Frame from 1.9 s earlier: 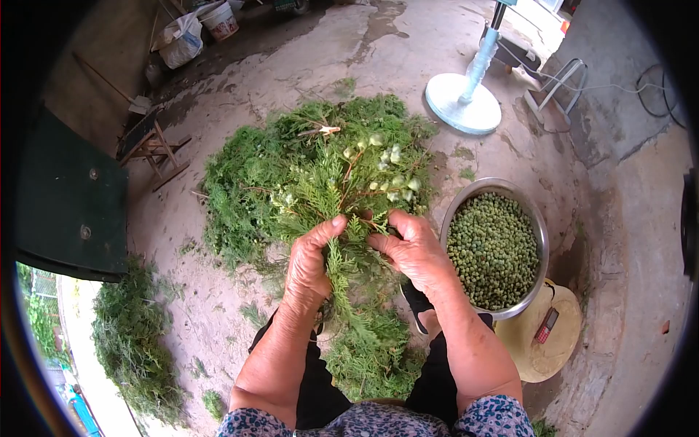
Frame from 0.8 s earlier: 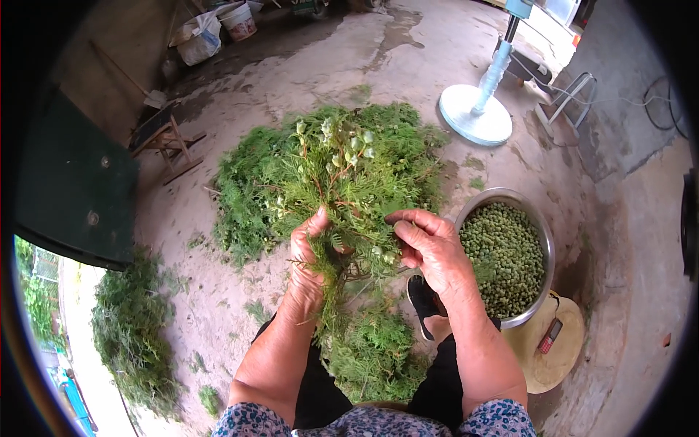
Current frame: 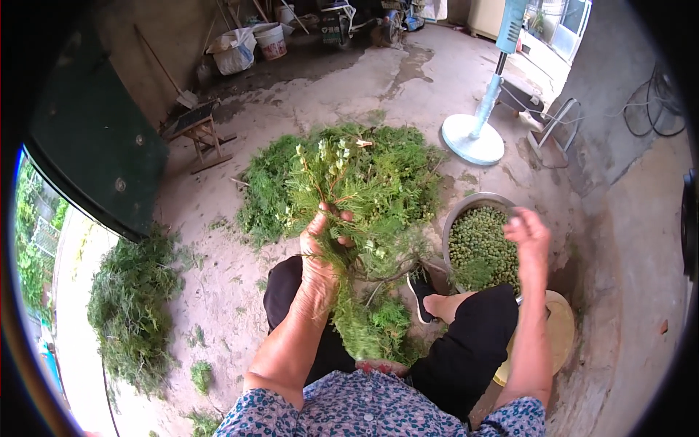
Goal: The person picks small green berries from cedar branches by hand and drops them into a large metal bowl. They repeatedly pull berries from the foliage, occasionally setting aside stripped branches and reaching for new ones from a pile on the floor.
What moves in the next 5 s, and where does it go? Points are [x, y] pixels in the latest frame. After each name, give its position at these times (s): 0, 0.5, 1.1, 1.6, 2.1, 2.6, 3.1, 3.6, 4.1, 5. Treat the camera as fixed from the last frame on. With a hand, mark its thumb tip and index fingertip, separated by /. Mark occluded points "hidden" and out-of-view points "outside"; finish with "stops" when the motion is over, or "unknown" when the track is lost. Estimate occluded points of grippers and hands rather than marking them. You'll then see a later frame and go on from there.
cedar branch with green berries: [341, 213] [343, 256] [347, 271] [349, 274] [350, 274] [348, 275] [353, 277] [352, 267] [364, 265] [382, 271]
left hand: [322, 205]/[328, 208] [332, 263]/[348, 269] [337, 266]/[352, 277] [338, 261]/[355, 266] [319, 263]/[326, 263] [312, 258]/[323, 264] [323, 257]/[333, 266] [329, 243]/[335, 238] [368, 243]/[380, 259] [394, 283]/[390, 271]
right hand: [513, 221]/[511, 210] [412, 283]/[408, 274] [435, 295]/[437, 282] [390, 309]/[398, 295] [414, 304]/[413, 293] [422, 294]/[417, 286] [398, 299]/[395, 296] [392, 325]/[390, 305] [369, 333]/[362, 318] [406, 307]/[408, 301]

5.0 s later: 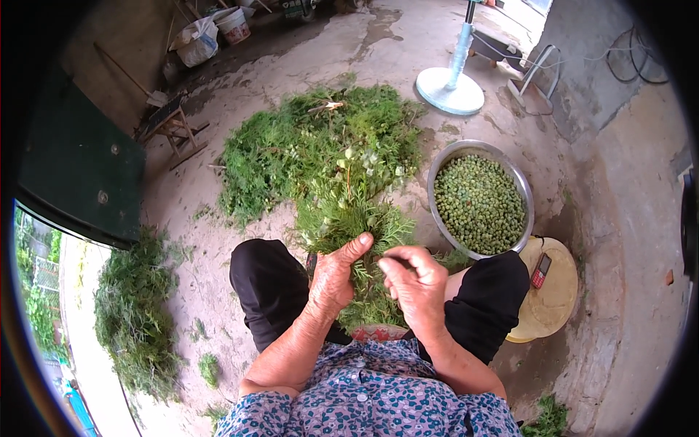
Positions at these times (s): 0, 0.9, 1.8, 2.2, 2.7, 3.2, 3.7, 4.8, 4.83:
cedar branch with green berries: [355, 227] [358, 234] [364, 236] [370, 238] [354, 238] [357, 237] [351, 241] [363, 236] [364, 236]
left hand: [368, 238]/[364, 227] [371, 247]/[373, 250] [374, 258]/[368, 237] [383, 261]/[377, 241] [363, 254]/[360, 242] [366, 259]/[366, 247] [341, 258]/[356, 254] [384, 262]/[379, 243] [383, 261]/[379, 241]
right hand: [385, 263]/[386, 256] [419, 238]/[419, 230] [385, 265]/[386, 247] [391, 248]/[398, 241] [433, 237]/[426, 229] [397, 252]/[394, 244] [519, 189]/[515, 190] [411, 244]/[410, 229] [411, 245]/[411, 229]

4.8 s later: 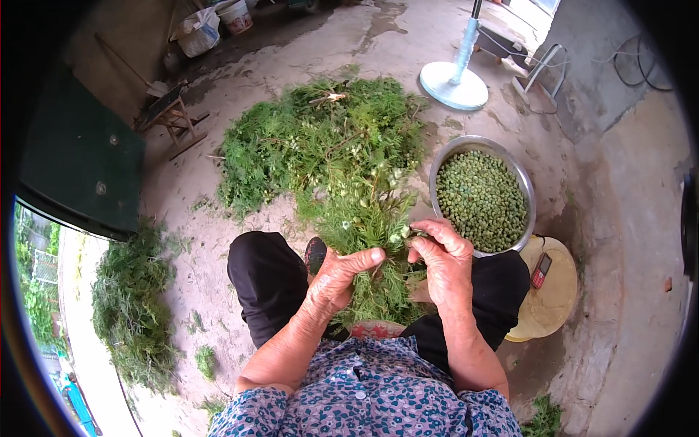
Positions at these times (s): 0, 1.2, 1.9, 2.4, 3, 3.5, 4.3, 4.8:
cedar branch with green berries: [366, 232] [366, 235] [370, 243] [365, 245] [368, 243] [374, 242] stops
left hand: [385, 258]/[381, 237] [380, 251]/[371, 232] [379, 255]/[373, 240] [368, 253]/[371, 251] [378, 256]/[372, 238] [387, 256]/[382, 240] [395, 262]/[388, 241] [393, 260]/[385, 239]
right hand: [414, 242]/[414, 226] [401, 248]/[401, 239] [394, 259]/[397, 245] [409, 252]/[408, 242] [507, 197]/[499, 198] [509, 193]/[510, 185] [425, 224]/[414, 223] [412, 235]/[408, 229]

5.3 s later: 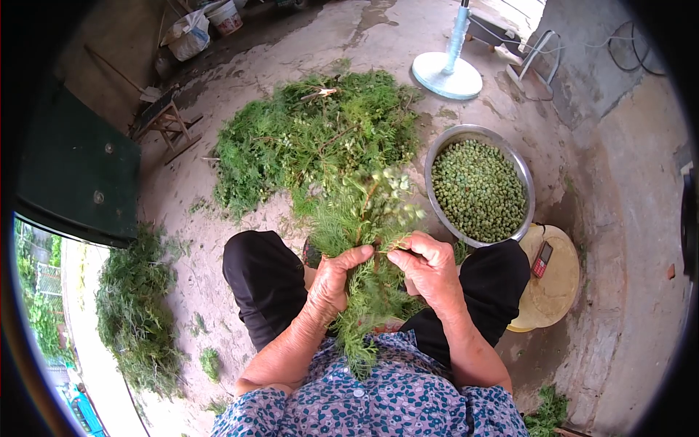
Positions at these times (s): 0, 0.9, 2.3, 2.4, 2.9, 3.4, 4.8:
cedar branch with green berries: [363, 238] [363, 240] [390, 219] [386, 222] [409, 238] [402, 260] [388, 284]
left hand: [367, 247]/[371, 239] [353, 245]/[352, 229] [391, 250]/[387, 235] [389, 253]/[385, 239] [407, 261]/[403, 244] [405, 264]/[409, 257] [388, 273]/[392, 270]
right hand: [392, 258]/[394, 249] [426, 261]/[425, 259] [402, 239]/[401, 234] [408, 240]/[404, 234] [401, 260]/[404, 251] [428, 256]/[427, 247] [418, 254]/[409, 235]

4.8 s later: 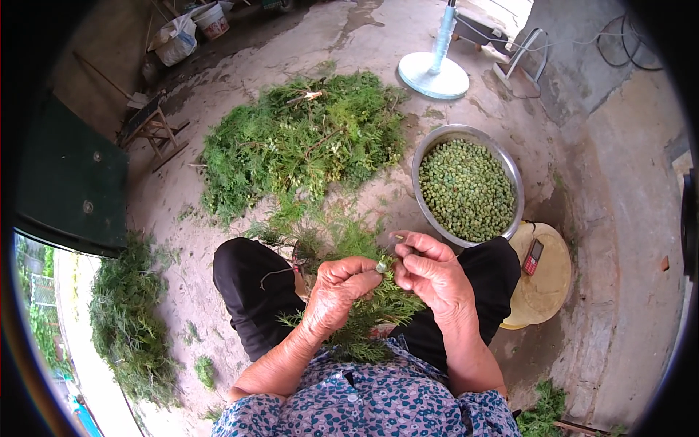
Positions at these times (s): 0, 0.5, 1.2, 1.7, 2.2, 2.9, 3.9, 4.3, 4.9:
cedar branch with green berries: [377, 290] [377, 291] [367, 274] [370, 270] [370, 276] [371, 251] [371, 255] [368, 252] [371, 257]
left hand: [376, 278]/[380, 276] [378, 274]/[381, 275] [336, 243]/[326, 257] [334, 236]/[330, 239] [378, 269]/[373, 251] [375, 265]/[370, 270] [364, 261]/[358, 265] [366, 261]/[361, 268] [362, 264]/[368, 256]
right hand: [406, 259]/[396, 239] [387, 264]/[384, 263] [520, 175]/[518, 171] [412, 260]/[408, 225] [394, 247]/[401, 238] [413, 227]/[415, 212] [427, 229]/[417, 238] [374, 265]/[378, 249] [391, 261]/[385, 249]

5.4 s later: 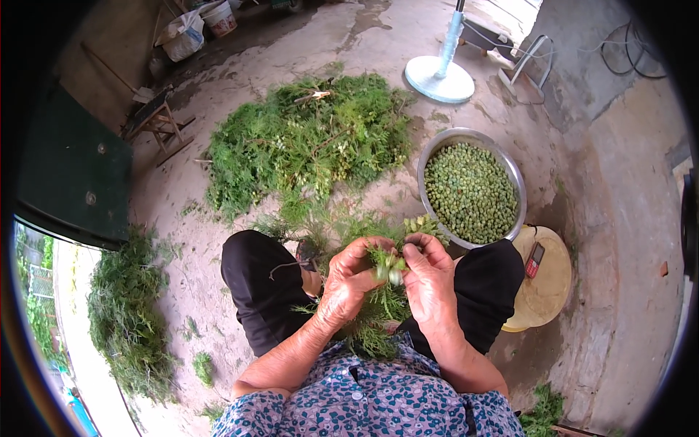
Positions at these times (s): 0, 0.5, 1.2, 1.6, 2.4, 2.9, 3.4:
cedar branch with green berries: [384, 268] [380, 263] [381, 270] [381, 270] [384, 282] [380, 286] [371, 293]
left hand: [388, 271]/[391, 250] [382, 260]/[385, 251] [379, 262]/[385, 268] [381, 264]/[387, 269] [388, 265]/[388, 275] [380, 261]/[384, 266] [381, 257]/[382, 253]
right hand: [407, 248]/[407, 238] [406, 253]/[400, 244] [404, 257]/[389, 246] [398, 259]/[388, 252] [411, 254]/[404, 244] [407, 265]/[400, 263] [390, 277]/[389, 278]

